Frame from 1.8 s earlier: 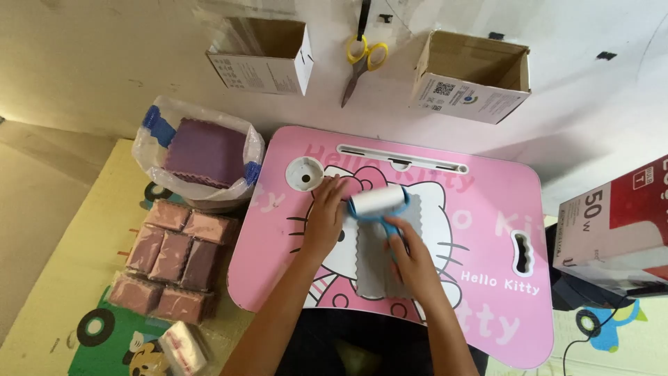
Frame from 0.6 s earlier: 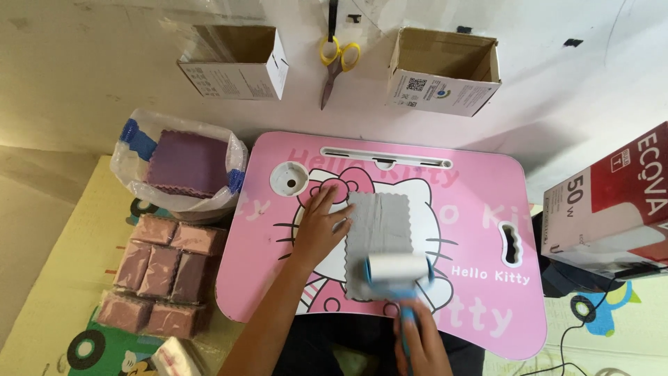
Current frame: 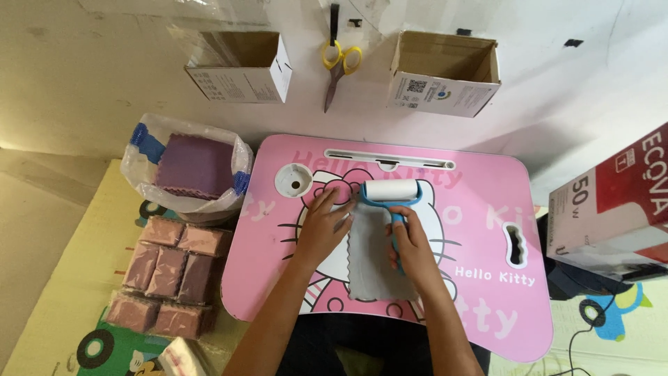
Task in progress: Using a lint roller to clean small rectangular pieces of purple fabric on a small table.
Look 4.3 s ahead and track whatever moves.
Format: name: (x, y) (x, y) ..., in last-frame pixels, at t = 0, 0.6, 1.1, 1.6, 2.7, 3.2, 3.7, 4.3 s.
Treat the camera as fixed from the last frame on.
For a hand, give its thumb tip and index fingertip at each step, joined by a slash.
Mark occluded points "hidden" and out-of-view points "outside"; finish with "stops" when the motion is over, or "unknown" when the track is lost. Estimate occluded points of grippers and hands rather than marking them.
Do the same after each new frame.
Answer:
blue-handled lint roller: (391, 193) (396, 296) (386, 285) (379, 229) (407, 242) (412, 242) (397, 260) (388, 246)
right hand: (397, 221)/(386, 210) (436, 332)/(420, 330) (419, 324)/(403, 322) (392, 266)/(380, 259) (403, 283)/(400, 269) (415, 284)/(408, 272) (420, 302)/(406, 291) (406, 288)/(393, 276)

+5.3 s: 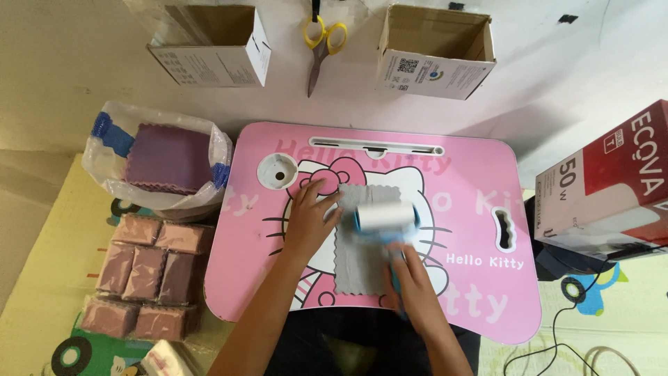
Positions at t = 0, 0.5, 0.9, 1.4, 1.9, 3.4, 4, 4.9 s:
blue-handled lint roller: (386, 219) (386, 274) (357, 260) (388, 264) (357, 200) (405, 295) (353, 271) (340, 188)
left hand: (340, 208)/(342, 192) (344, 210)/(342, 193) (340, 208)/(340, 194) (340, 207)/(340, 193) (317, 193)/(325, 176) (340, 211)/(338, 198) (338, 210)/(334, 202) (307, 188)/(318, 182)
right hand: (394, 257)/(379, 255) (427, 294)/(419, 307) (395, 277)/(389, 290) (407, 302)/(396, 307) (374, 223)/(362, 230) (442, 333)/(429, 338) (388, 289)/(381, 301) (356, 210)/(343, 210)

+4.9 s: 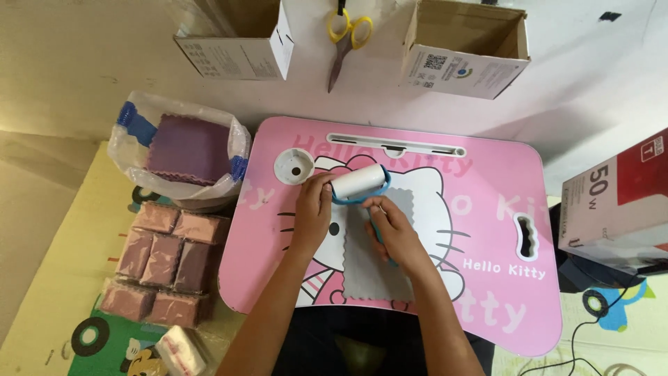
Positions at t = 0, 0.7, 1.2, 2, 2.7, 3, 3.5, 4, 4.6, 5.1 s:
blue-handled lint roller: (359, 185) (403, 263) (402, 214) (372, 191) (401, 303) (398, 216) (402, 259) (380, 233) (390, 265) (395, 226)
left hand: (326, 184)/(337, 179) (353, 207)/(355, 193) (352, 206)/(355, 192) (331, 187)/(337, 172) (352, 206)/(356, 196) (350, 205)/(354, 192) (351, 205)/(354, 193) (344, 193)/(351, 184) (354, 210)/(356, 203) (347, 205)/(352, 198)
right hand: (375, 208)/(361, 208) (403, 307)/(394, 298) (402, 251)/(393, 244) (386, 221)/(372, 218) (403, 360)/(395, 349) (399, 252)/(388, 244) (406, 302)/(392, 296) (397, 269)/(383, 268) (405, 310)/(394, 311) (396, 262)/(386, 260)

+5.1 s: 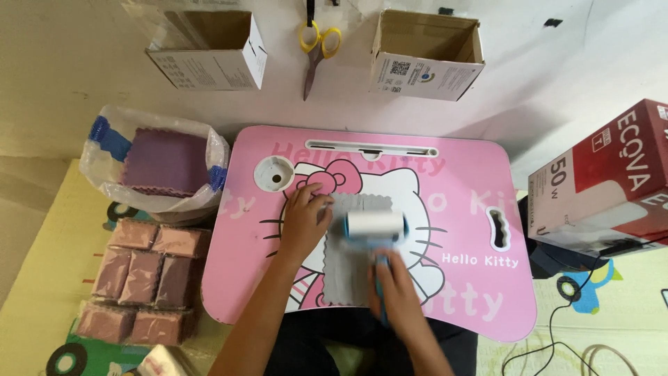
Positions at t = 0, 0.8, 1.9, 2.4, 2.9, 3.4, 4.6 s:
blue-handled lint roller: (375, 227) (401, 305) (374, 188) (403, 287) (344, 257) (429, 294) (444, 20)
left hand: (327, 209)/(332, 202) (348, 229)/(349, 209) (332, 208)/(334, 195) (339, 213)/(341, 202) (339, 212)/(343, 201) (342, 212)/(345, 198) (341, 207)/(344, 192)
right hand: (378, 262)/(368, 260) (417, 356)/(406, 350) (380, 216)/(371, 209) (431, 327)/(421, 327) (384, 277)/(370, 284) (473, 327)/(458, 317) outside/(484, 22)

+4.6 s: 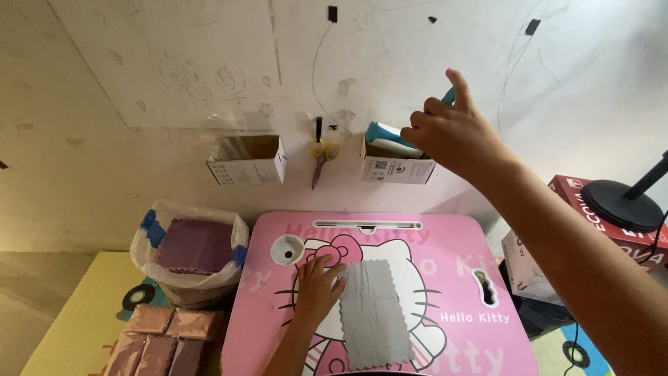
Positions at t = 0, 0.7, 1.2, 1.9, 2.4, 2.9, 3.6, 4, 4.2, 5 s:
blue-handled lint roller: (399, 139) (402, 154) stops
purple and gray scalloped cloth: (374, 312) (374, 312) (378, 313) (379, 312) (379, 303) (384, 316) (383, 321) stops
left hand: (342, 279)/(344, 265) (344, 278)/(338, 258) (346, 281)/(344, 268) (347, 273)/(350, 266) (352, 270)/(355, 265) (353, 327)/(358, 324) (351, 341)/(357, 343) (350, 343)/(358, 343) stops
right hand: (442, 118)/(424, 138) (400, 162)/(378, 167) (387, 278)/(380, 261) (388, 273)/(386, 263) (406, 274)/(402, 266) (417, 330)/(413, 323) (419, 346)/(416, 339) (416, 348)/(415, 343) (417, 348)/(415, 345) (418, 354)/(409, 344)

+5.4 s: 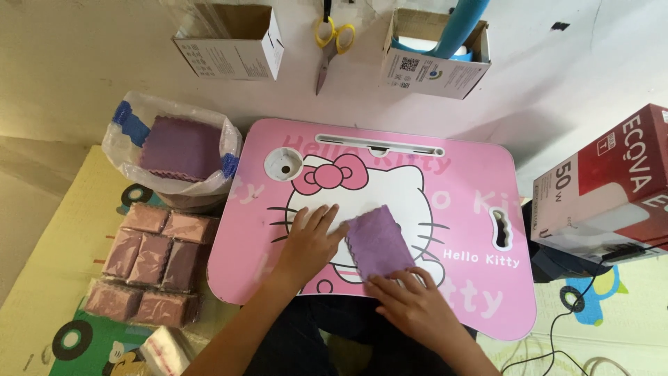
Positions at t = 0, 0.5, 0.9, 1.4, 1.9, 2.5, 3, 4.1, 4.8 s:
blue-handled lint roller: (437, 51) (437, 51) (437, 51) (423, 26) (481, 33) (415, 277) (389, 214) (356, 218) (404, 267)
left hand: (336, 239)/(345, 225) (360, 255)/(356, 216) (360, 251)/(353, 217) (356, 248)/(350, 216) (357, 249)/(352, 214) (362, 261)/(357, 217) (360, 261)/(352, 218) (328, 230)/(339, 207) (360, 260)/(356, 224)
right hand: (376, 304)/(367, 286) (416, 226)/(401, 203) (461, 52)/(425, 36) (479, 36)/(471, 42) (524, 90)/(550, 82) (443, 333)/(442, 313) (405, 256)/(403, 241) (393, 244)/(384, 234) (420, 325)/(417, 298)

